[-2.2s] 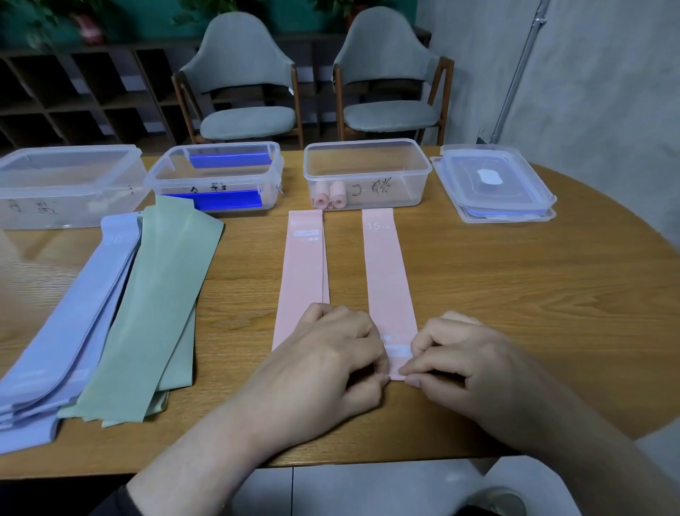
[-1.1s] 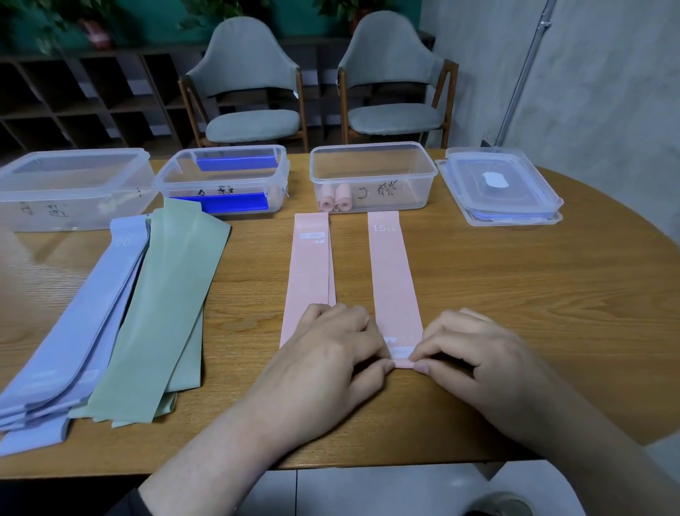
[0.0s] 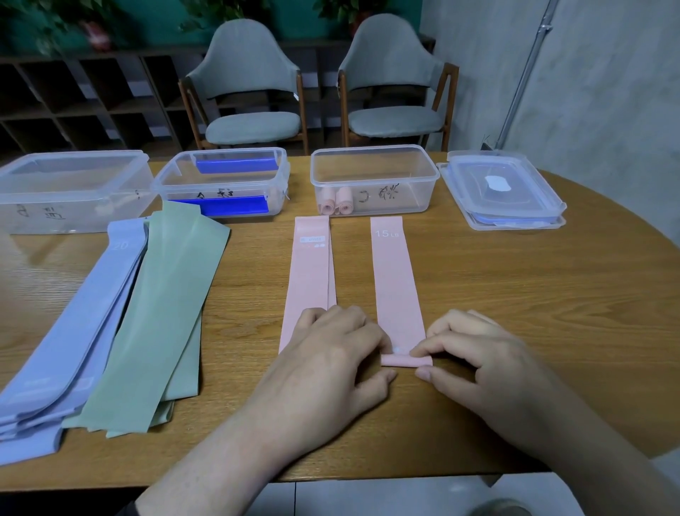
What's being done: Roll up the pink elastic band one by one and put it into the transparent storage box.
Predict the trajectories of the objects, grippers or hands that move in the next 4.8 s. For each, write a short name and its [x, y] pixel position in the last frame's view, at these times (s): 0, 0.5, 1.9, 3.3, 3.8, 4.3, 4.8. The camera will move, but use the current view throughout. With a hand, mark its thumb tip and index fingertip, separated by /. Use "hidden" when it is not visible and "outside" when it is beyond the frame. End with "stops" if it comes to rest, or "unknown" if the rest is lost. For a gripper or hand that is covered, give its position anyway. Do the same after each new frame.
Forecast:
pink elastic band: [397, 294] [396, 299] [397, 304] [399, 313] [400, 317] [400, 320] [401, 323]
left hand: [397, 371]/[392, 351] [390, 362]/[385, 359] [390, 357]/[393, 348] stops
right hand: [420, 374]/[409, 362] [420, 365]/[411, 365] [417, 371]/[407, 353] [419, 369]/[410, 351] stops

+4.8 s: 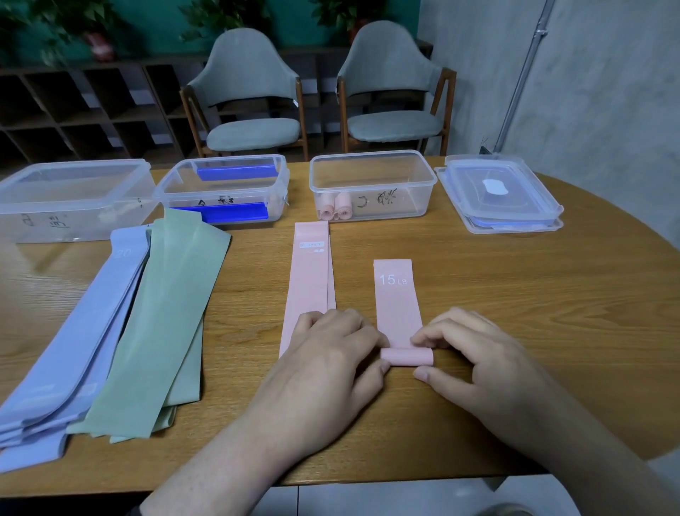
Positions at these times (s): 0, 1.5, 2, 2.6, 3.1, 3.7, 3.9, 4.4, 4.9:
pink elastic band: [399, 327] [401, 333] [402, 337] [402, 341] [402, 344] [403, 348] stops

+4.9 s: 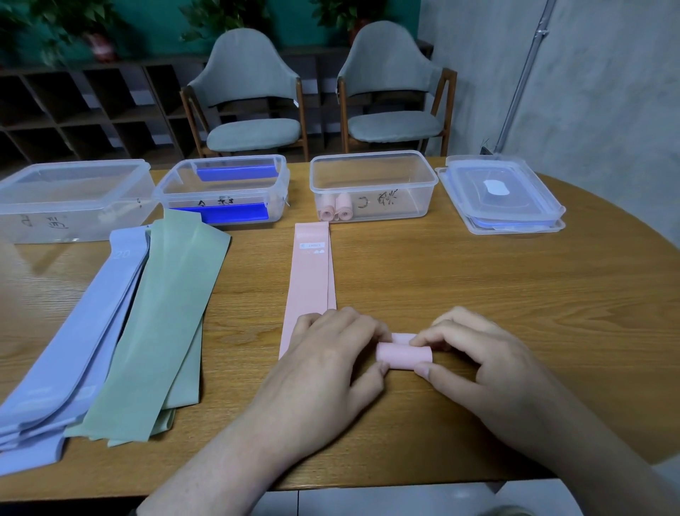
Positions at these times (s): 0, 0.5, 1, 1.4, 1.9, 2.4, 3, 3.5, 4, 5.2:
pink elastic band: [404, 354] [401, 348] [403, 333] [416, 306] [422, 313] [399, 268] [364, 174] [359, 204] stops
pink elastic band: [307, 298] [307, 298] [307, 298] [307, 298] [307, 298] [307, 298] [307, 298] [307, 298] [307, 298] [290, 297]
left hand: [388, 360]/[393, 343] [387, 353]/[397, 328] [389, 351]/[396, 323] [404, 312]/[414, 282] [418, 309]/[433, 293] [396, 252]/[408, 238] [303, 193]/[302, 172] [307, 197]/[304, 173] [308, 197]/[305, 173] [300, 221]/[307, 219]
right hand: [421, 369]/[412, 356] [416, 346]/[409, 348] [409, 347]/[391, 331] [409, 319]/[408, 300] [415, 327]/[415, 311] [409, 263]/[393, 257] [362, 177]/[378, 179] [361, 200]/[378, 194] [361, 200]/[376, 196] [319, 253]/[316, 248]

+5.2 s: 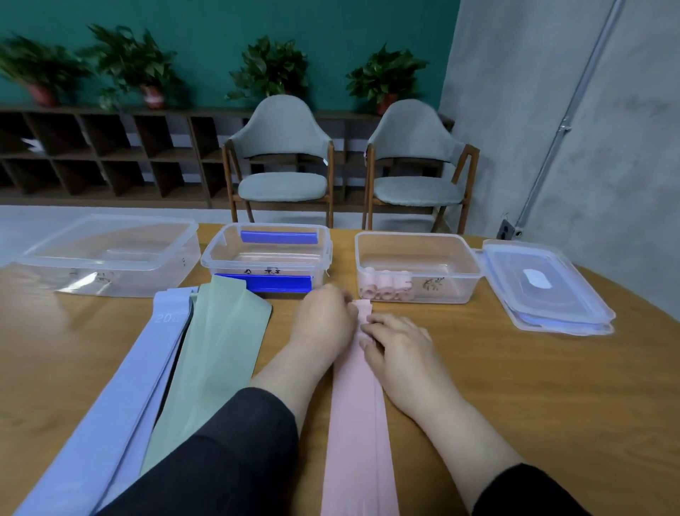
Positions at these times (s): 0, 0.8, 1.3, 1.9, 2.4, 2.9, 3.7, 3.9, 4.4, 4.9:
pink elastic band: [355, 410] [508, 426] [492, 447] [484, 449] [470, 428] [464, 422] [464, 416] stops
left hand: [344, 299]/[350, 296] [435, 193]/[450, 200] [430, 362]/[427, 346] outside/[448, 510] outside outside/[444, 515] [444, 489]/[445, 492] [447, 504]/[444, 485] [444, 470]/[446, 469] [447, 476]/[449, 472]
right hand: [364, 338]/[359, 329] [453, 380]/[453, 399] [499, 433]/[497, 389] outside outside outside outside/[454, 493] [472, 511]/[455, 494] [473, 502]/[455, 483] [477, 491]/[460, 475]

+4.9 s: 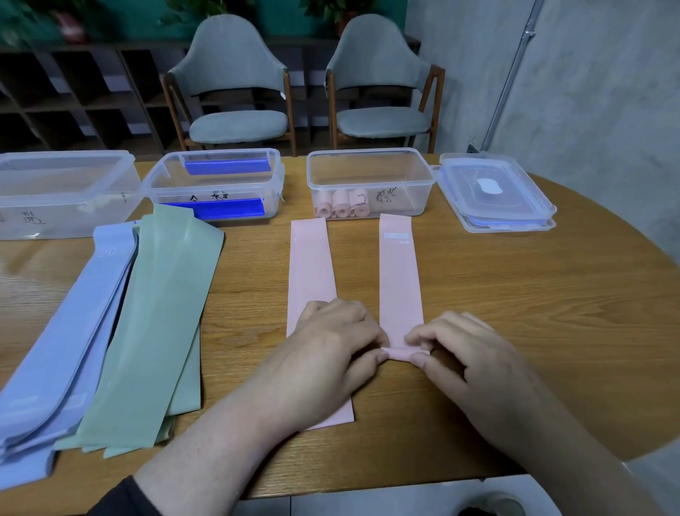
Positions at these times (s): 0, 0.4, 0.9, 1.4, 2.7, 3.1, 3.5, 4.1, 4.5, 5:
pink elastic band: [401, 289] [401, 289] [398, 293] [398, 299] [398, 309] [396, 314] [395, 317] [396, 321] [398, 322] [398, 327]
left hand: [389, 349]/[393, 348] [388, 355]/[395, 339] [387, 344]/[395, 339] [388, 345]/[393, 342] [391, 353]/[393, 339] [392, 355]/[394, 338] [391, 356]/[393, 337] stops

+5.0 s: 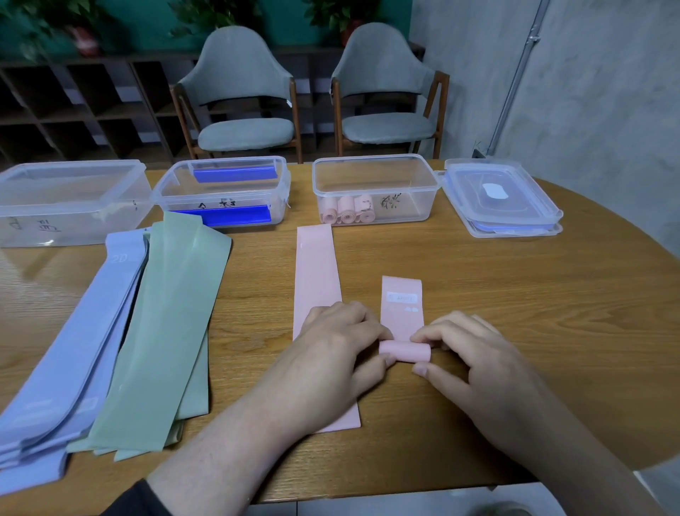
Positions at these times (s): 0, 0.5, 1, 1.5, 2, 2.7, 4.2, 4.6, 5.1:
pink elastic band: [403, 332] [402, 335] [402, 338] [404, 342] [404, 344] [404, 347] [403, 277] [405, 180] [383, 194]
left hand: [397, 353]/[400, 338] [397, 355]/[399, 334] [396, 357]/[395, 333] [394, 357]/[397, 337] [393, 354]/[395, 336] [395, 357]/[397, 335] [394, 263]/[406, 250] [368, 166]/[377, 155] [321, 200]/[324, 181]
right hand: [416, 368]/[407, 347] [417, 363]/[406, 346] [420, 357]/[407, 343] [417, 360]/[406, 343] [415, 369]/[407, 342] [419, 358]/[406, 344] [404, 276]/[395, 266] [409, 186]/[399, 179] [381, 192]/[394, 183]

